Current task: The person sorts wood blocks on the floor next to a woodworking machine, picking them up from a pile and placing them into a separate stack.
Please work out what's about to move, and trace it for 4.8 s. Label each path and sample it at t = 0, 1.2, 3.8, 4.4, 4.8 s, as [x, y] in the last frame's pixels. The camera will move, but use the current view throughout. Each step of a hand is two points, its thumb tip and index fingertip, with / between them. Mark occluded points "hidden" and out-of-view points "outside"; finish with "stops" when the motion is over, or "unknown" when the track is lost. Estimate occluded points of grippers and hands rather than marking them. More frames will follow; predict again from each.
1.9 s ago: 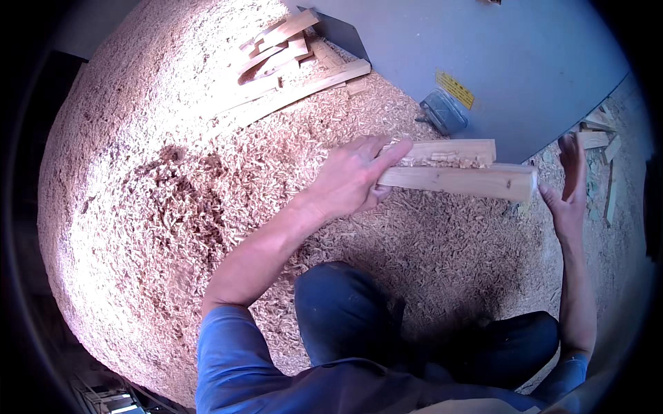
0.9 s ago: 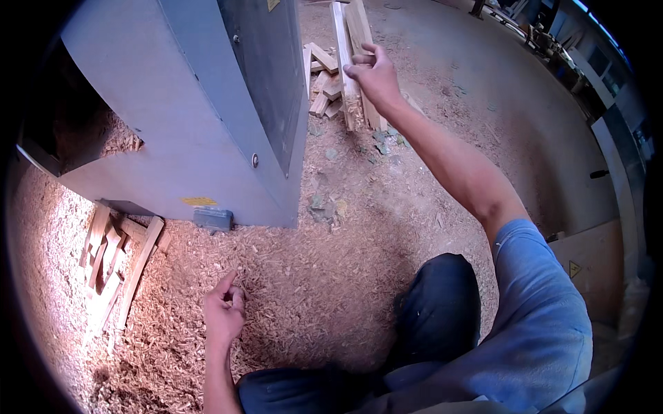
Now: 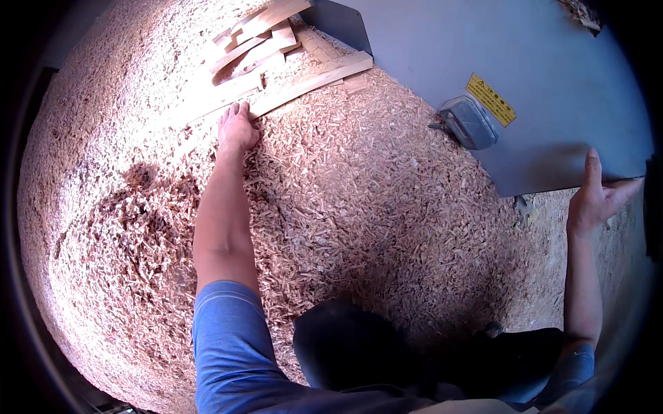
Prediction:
long pale wood strip: [309, 83] [485, 262] hidden hidden hidden
bunch of flat wood slats: hidden hidden [309, 99] [332, 156] [485, 267]
left hand: [248, 129]/[244, 102] [470, 261]/[493, 233] [286, 124]/[276, 102] [298, 197]/[301, 149] [427, 288]/[488, 246]
right hand: [593, 145]/[628, 146] [510, 291]/[499, 251] unknown

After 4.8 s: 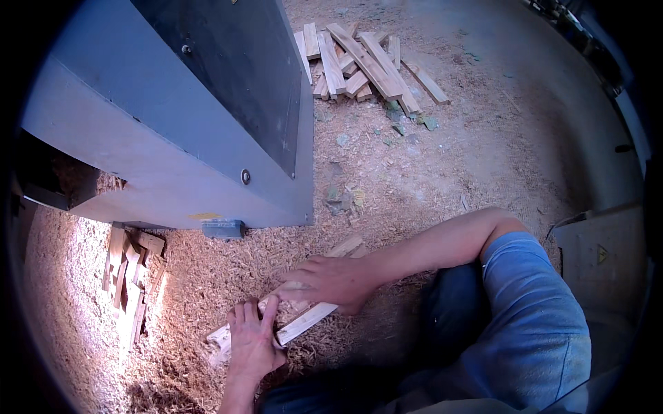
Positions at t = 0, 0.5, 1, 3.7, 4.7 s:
bunch of flat wood slats: [295, 302] [393, 272] [393, 271] hidden hidden
left hand: [275, 346]/[271, 296] [311, 254]/[308, 221] [293, 279]/[293, 249] [276, 327]/[274, 300] [252, 385]/[250, 375]
right hand: [341, 302]/[282, 291] [422, 294]/[395, 271] [403, 281]/[381, 274] [309, 256]/[264, 242] unknown

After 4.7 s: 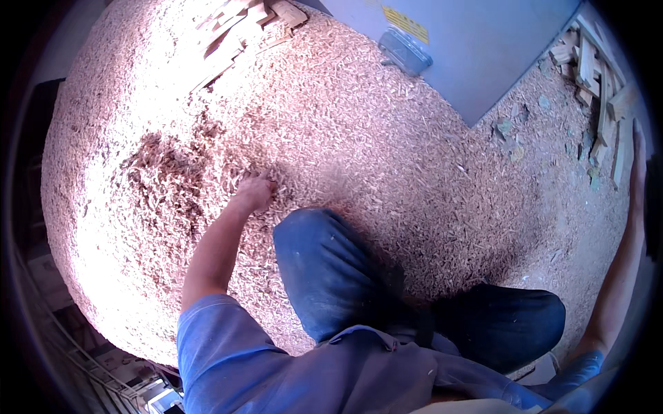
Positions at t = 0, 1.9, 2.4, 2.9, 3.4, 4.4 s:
pair of thick wood blocks: hidden [296, 104] [375, 121] [541, 231] [577, 212] hidden
left hand: [278, 199]/[284, 189] [261, 116]/[272, 89] [298, 137]/[328, 86] [482, 226]/[507, 171] [446, 217]/[477, 150] [304, 87]/[284, 75]

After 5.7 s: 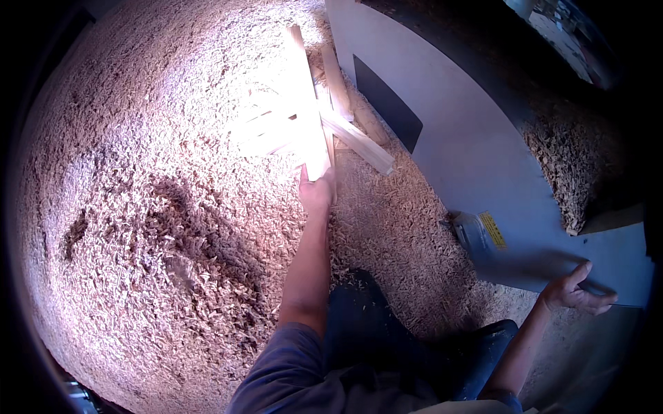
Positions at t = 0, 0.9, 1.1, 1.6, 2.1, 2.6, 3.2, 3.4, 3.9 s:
tan wood block with notched end: [354, 140] [389, 254] [392, 273] [526, 354] hidden hidden hidden hidden hidden
pair of long wide planks: [309, 109] [359, 144] [359, 144] [359, 144] [359, 144] [357, 144] [362, 190] [348, 175] [548, 260]
left hand: [329, 171]/[313, 165] [392, 308]/[403, 309] [394, 328]/[401, 334] [379, 313]/[390, 308] [378, 278]/[380, 262] [386, 176]/[362, 168] [385, 243]/[382, 230] [405, 311]/[389, 266] [442, 386]/[462, 352]
right hand: [590, 256]/[615, 289] [402, 281]/[402, 270] [398, 308]/[391, 294] [531, 375]/[522, 357] unknown

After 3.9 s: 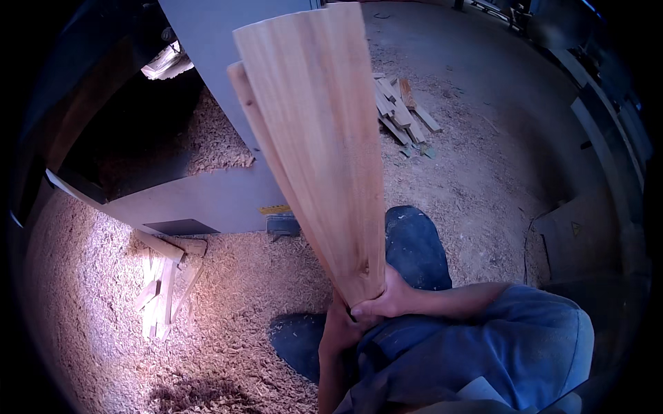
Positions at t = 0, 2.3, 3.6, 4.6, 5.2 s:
bundle of long pale boards: hidden [189, 303] [247, 312] [374, 108] hidden
pair of light wood battens: hidden hidden [192, 294] [192, 294] [199, 275]
left hand: [377, 315]/[355, 283] [204, 304]/[183, 316] [282, 355]/[267, 342] [291, 321]/[277, 311] [214, 271]/[210, 284]
right hand: [354, 312]/[348, 257] [374, 88]/[399, 78] [306, 322]/[301, 280] [363, 95]/[384, 53] [300, 110]/[333, 73]

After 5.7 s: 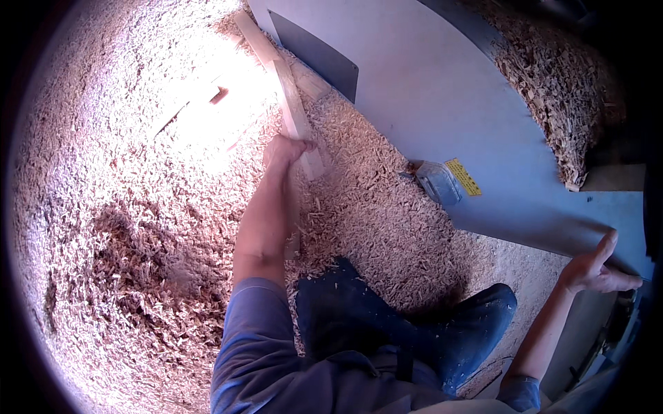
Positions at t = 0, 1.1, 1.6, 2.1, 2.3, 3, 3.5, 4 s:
pair of light wood battens: [296, 129] [496, 364] [607, 249] hidden hidden hidden hidden hidden
pair of tan wood slats: [266, 50] [266, 50] [266, 50] [266, 50] [269, 53] [275, 53] [298, 208] [380, 329]
left hand: [311, 149]/[291, 151] [427, 337]/[437, 281] [353, 291]/[338, 264] [286, 119]/[292, 120] [277, 83]/[276, 93] [304, 84]/[304, 86] [306, 262]/[304, 249] [270, 384]/[265, 352]
right hand: [612, 227]/[634, 256] [494, 318]/[491, 290] unknown

